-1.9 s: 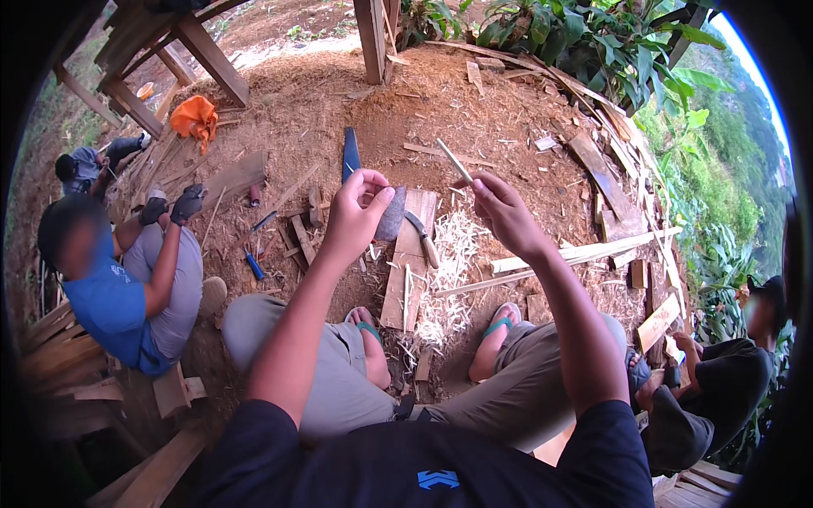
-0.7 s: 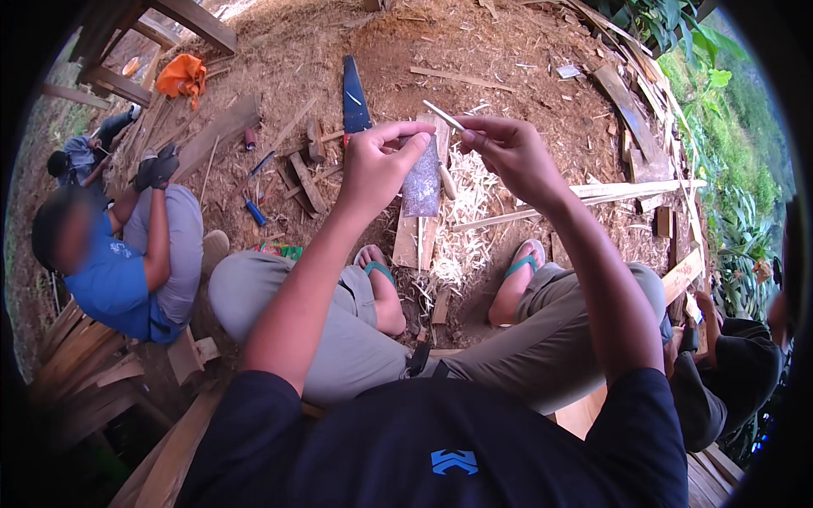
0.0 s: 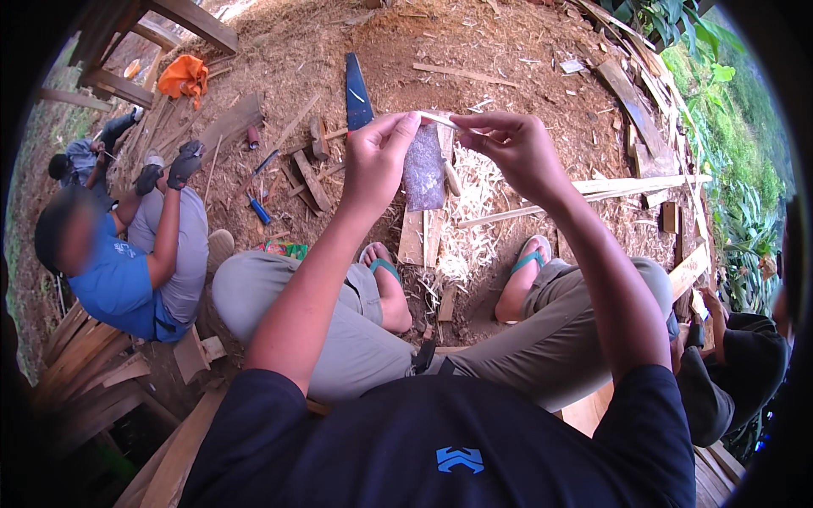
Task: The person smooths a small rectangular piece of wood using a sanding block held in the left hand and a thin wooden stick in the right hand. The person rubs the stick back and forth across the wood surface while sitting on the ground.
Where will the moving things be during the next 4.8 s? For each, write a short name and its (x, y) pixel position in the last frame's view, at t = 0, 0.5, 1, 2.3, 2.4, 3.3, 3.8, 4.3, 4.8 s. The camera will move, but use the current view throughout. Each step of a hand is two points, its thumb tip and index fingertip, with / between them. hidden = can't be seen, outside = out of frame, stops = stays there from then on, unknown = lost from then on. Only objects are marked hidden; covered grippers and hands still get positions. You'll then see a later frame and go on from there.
rectangular purple sandpaper piece: (423, 168) (335, 173) (286, 294) (435, 125) (455, 103) (452, 82) (454, 107) (354, 245) (327, 284)
thin pale wooden stick: (445, 122) (405, 138) (292, 279) (448, 133) (482, 104) (475, 69) (481, 67) (354, 129) (331, 183)
left hand: (417, 121)/(424, 121) (321, 143)/(331, 116) (265, 271)/(254, 249) (302, 235)/(300, 228) (312, 236)/(310, 229) (299, 222)/(283, 205) (246, 217)/(247, 204) (262, 254)/(266, 199) (330, 299)/(308, 270)
right hand: (463, 136)/(454, 119) (432, 152)/(418, 137) (328, 285)/(313, 270) (464, 100)/(471, 101) (471, 99)/(476, 98) (475, 81)/(477, 81) (477, 98)/(482, 98) (358, 202)/(363, 188) (326, 234)/(343, 212)

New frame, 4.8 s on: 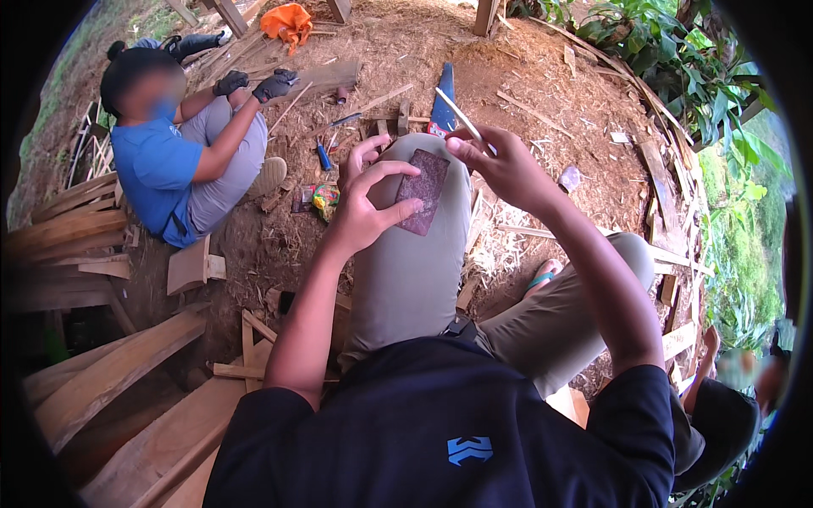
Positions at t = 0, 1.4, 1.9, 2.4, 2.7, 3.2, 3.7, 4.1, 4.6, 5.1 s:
rectangular purple sandpaper piece: (420, 192) (444, 191) (443, 190) (441, 193) (441, 193) (441, 182) (449, 193) (445, 189) stops
thin pale wooden stick: (462, 118) (463, 191) (455, 189) (453, 216) (453, 212) (453, 190) (469, 208) (467, 197) (463, 180) (462, 192)
left hand: (416, 206)/(410, 175) (440, 202)/(438, 168) (446, 204)/(439, 168) (446, 210)/(435, 168) (446, 213)/(435, 168) (449, 203)/(432, 159) (453, 210)/(439, 169) (452, 205)/(435, 164) stops
right hand: (450, 146)/(452, 147) (482, 215)/(486, 211) (474, 223)/(474, 212) (470, 238)/(473, 231) (471, 239)/(473, 235) (472, 232)/(476, 219) (483, 230)/(487, 211) (482, 225)/(486, 206) (483, 207)/(486, 197) (480, 213)/(477, 226)

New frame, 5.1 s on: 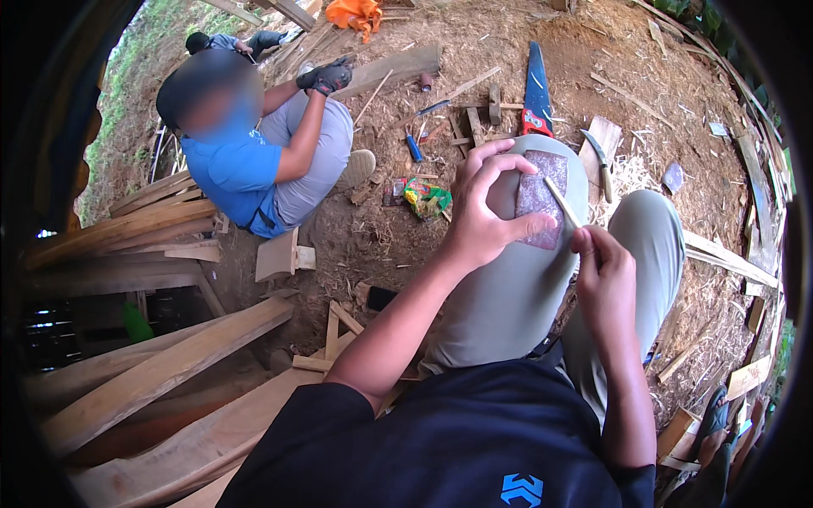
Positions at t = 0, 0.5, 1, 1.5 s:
thin pale wooden stick: (563, 204) (559, 215) (550, 184) (554, 215)

